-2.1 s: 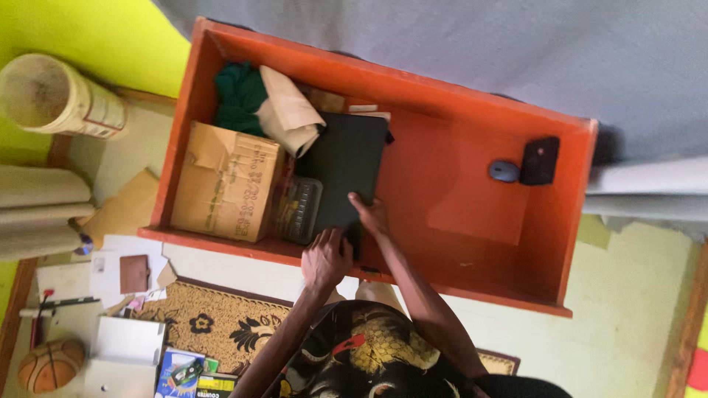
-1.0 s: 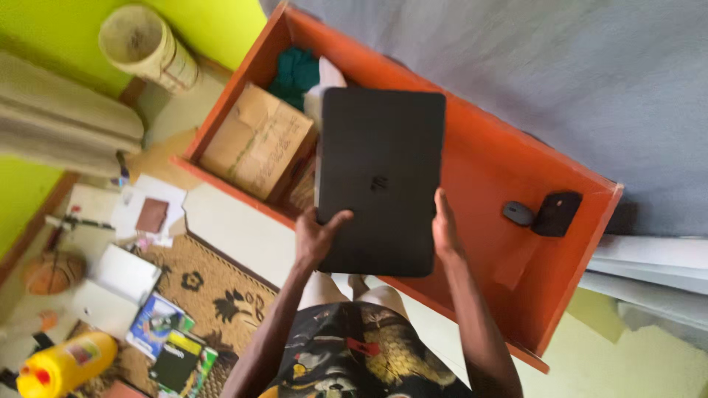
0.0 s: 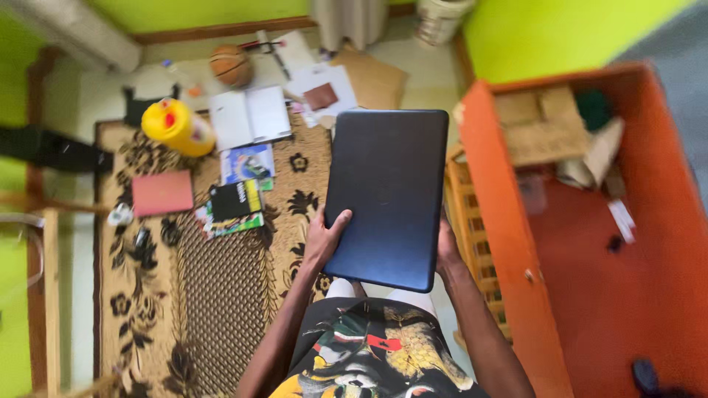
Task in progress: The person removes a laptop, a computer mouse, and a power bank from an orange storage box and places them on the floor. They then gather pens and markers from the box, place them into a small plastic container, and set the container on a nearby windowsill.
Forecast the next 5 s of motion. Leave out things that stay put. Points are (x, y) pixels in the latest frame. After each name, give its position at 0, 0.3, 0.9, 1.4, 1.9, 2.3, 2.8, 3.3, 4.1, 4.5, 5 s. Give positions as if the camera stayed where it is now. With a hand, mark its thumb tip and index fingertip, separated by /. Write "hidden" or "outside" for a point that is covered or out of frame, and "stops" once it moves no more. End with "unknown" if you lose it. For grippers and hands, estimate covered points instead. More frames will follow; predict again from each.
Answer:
black HP laptop: (386, 199) (338, 202) (282, 211) (198, 237) (158, 263) (122, 260) (115, 251) (143, 226) (165, 214) (144, 186) (141, 187)
left hand: (348, 214)/(339, 207) (294, 228)/(280, 219) (220, 239)/(221, 243) (169, 240)/(167, 248) (89, 306)/(98, 291) (8, 280)/(28, 280) (29, 266)/(29, 245) (25, 250)/(15, 244) (104, 224)/(95, 231) (90, 197)/(83, 205) (85, 195)/(83, 204)
right hand: (439, 204)/(410, 211) (375, 191)/(343, 200) (264, 215)/(266, 211) (200, 260)/(178, 240) (87, 239)/(93, 215) (70, 234)/(97, 232) (55, 215)/(72, 221) (97, 212)/(105, 212) (143, 196)/(155, 194) (139, 176)/(143, 172) (134, 175)/(139, 168)

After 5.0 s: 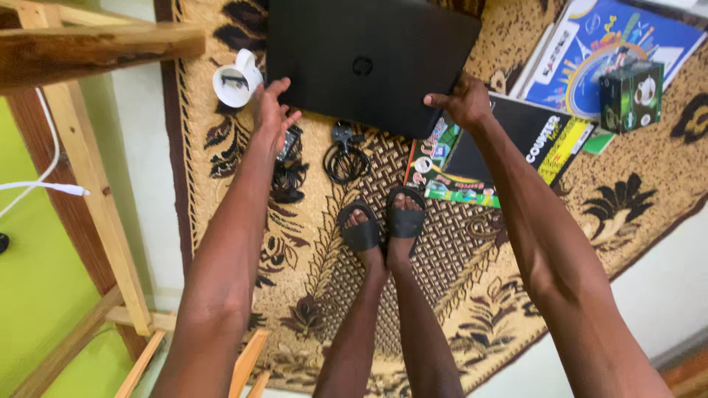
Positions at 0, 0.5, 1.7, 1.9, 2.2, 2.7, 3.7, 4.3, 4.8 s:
black HP laptop: (365, 64) (374, 96) (374, 96) (374, 96) hidden hidden hidden hidden hidden
left hand: (288, 83)/(260, 82) (363, 265)/(354, 271) outside outside outside outside unknown
right hand: (424, 98)/(438, 72) (415, 277)/(421, 262) unknown

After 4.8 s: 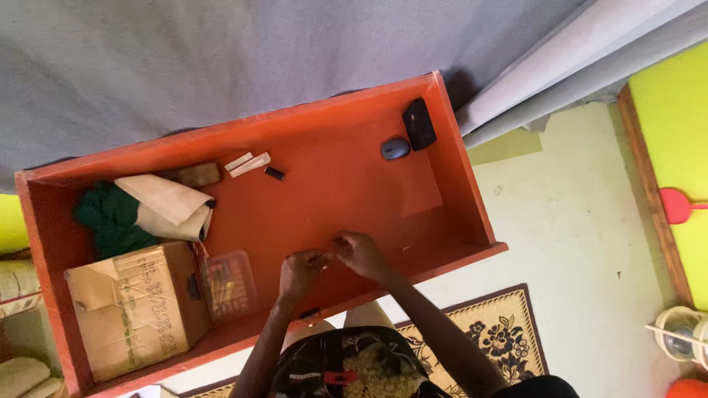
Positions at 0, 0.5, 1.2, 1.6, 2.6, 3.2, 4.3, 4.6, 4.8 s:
grey-blue computer mouse: (395, 148) (395, 148) (395, 148) (395, 148) (411, 173) (396, 192) (282, 326) outside outside
black box-shaped power bank: (418, 124) (418, 124) (418, 124) (418, 124) (418, 124) (418, 124) (307, 241) (274, 367) outside
left hand: (329, 256)/(322, 262) (410, 256)/(406, 251) (398, 243)/(395, 238) (392, 232)/(391, 228) (387, 222)/(384, 223) (411, 198)/(403, 203) (301, 359)/(296, 342) outside outside
right hand: (336, 248)/(335, 240) (414, 209)/(416, 204) (427, 240)/(433, 242) (414, 190)/(416, 197) (406, 178)/(411, 160) (419, 165)/(421, 158) (326, 269)/(305, 265) outside outside

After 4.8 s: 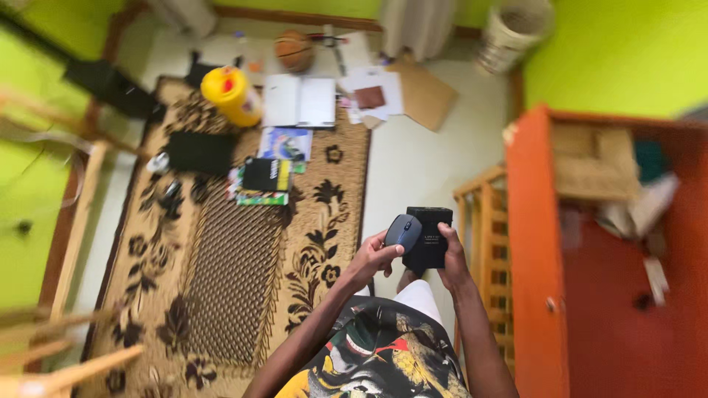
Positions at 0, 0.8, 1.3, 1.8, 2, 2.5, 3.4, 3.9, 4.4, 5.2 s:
grey-blue computer mouse: (403, 234) (170, 217) (85, 193) outside outside (40, 172) (80, 167) (134, 201) stops
black box-shaped power bank: (428, 238) (202, 201) (117, 182) (39, 171) (45, 169) (74, 164) (144, 178) (147, 182) (186, 215) (186, 215)
left hand: (401, 249)/(406, 242) (210, 229)/(217, 229) (135, 210)/(144, 209) (39, 197)/(61, 195) (35, 190)/(55, 190) (51, 185)/(69, 188) (103, 183)/(97, 189) (110, 194)/(104, 197) (139, 205)/(141, 208) (161, 236)/(163, 235)
right hand: (444, 225)/(427, 221) (245, 185)/(240, 197) (174, 165)/(175, 184) (115, 158)/(120, 171) (110, 162)/(118, 177) (113, 163)/(117, 171) (164, 176)/(168, 178) (167, 182)/(168, 184) (176, 186)/(179, 192) (167, 234)/(167, 233)

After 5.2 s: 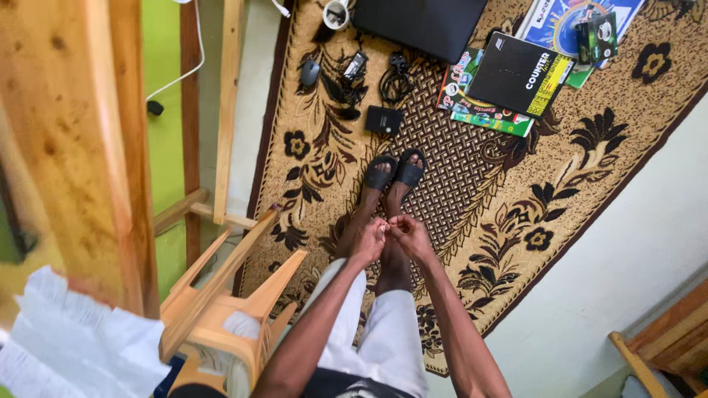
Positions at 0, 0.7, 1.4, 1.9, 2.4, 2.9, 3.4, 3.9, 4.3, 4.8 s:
left hand: (383, 227)/(385, 225) (333, 340)/(338, 328) outside outside outside outside outside unknown
right hand: (391, 225)/(390, 221) (447, 355)/(446, 335) outside outside outside outside outside outside outside outside

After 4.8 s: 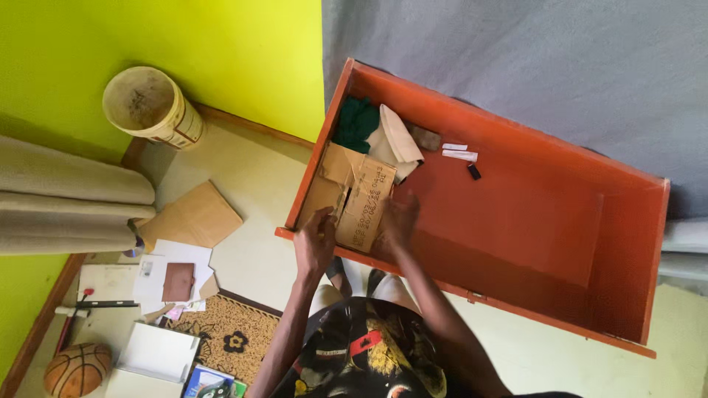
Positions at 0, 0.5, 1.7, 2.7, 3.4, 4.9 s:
small clear plastic container: (388, 217) (395, 217) (487, 208) stops
bunch of pens and markers: hidden (387, 226) (387, 226) (399, 238) (421, 233) (487, 200)
left hand: (329, 216)/(328, 205) (360, 218)/(362, 207) (441, 258)/(438, 249) (379, 286)/(378, 276) (426, 267)/(417, 257) (442, 250)/(440, 242)
right hand: (385, 197)/(415, 187) (399, 224)/(413, 208) (501, 248)/(496, 225) (413, 230)/(407, 228) (435, 251)/(424, 255) (491, 211)/(485, 214)

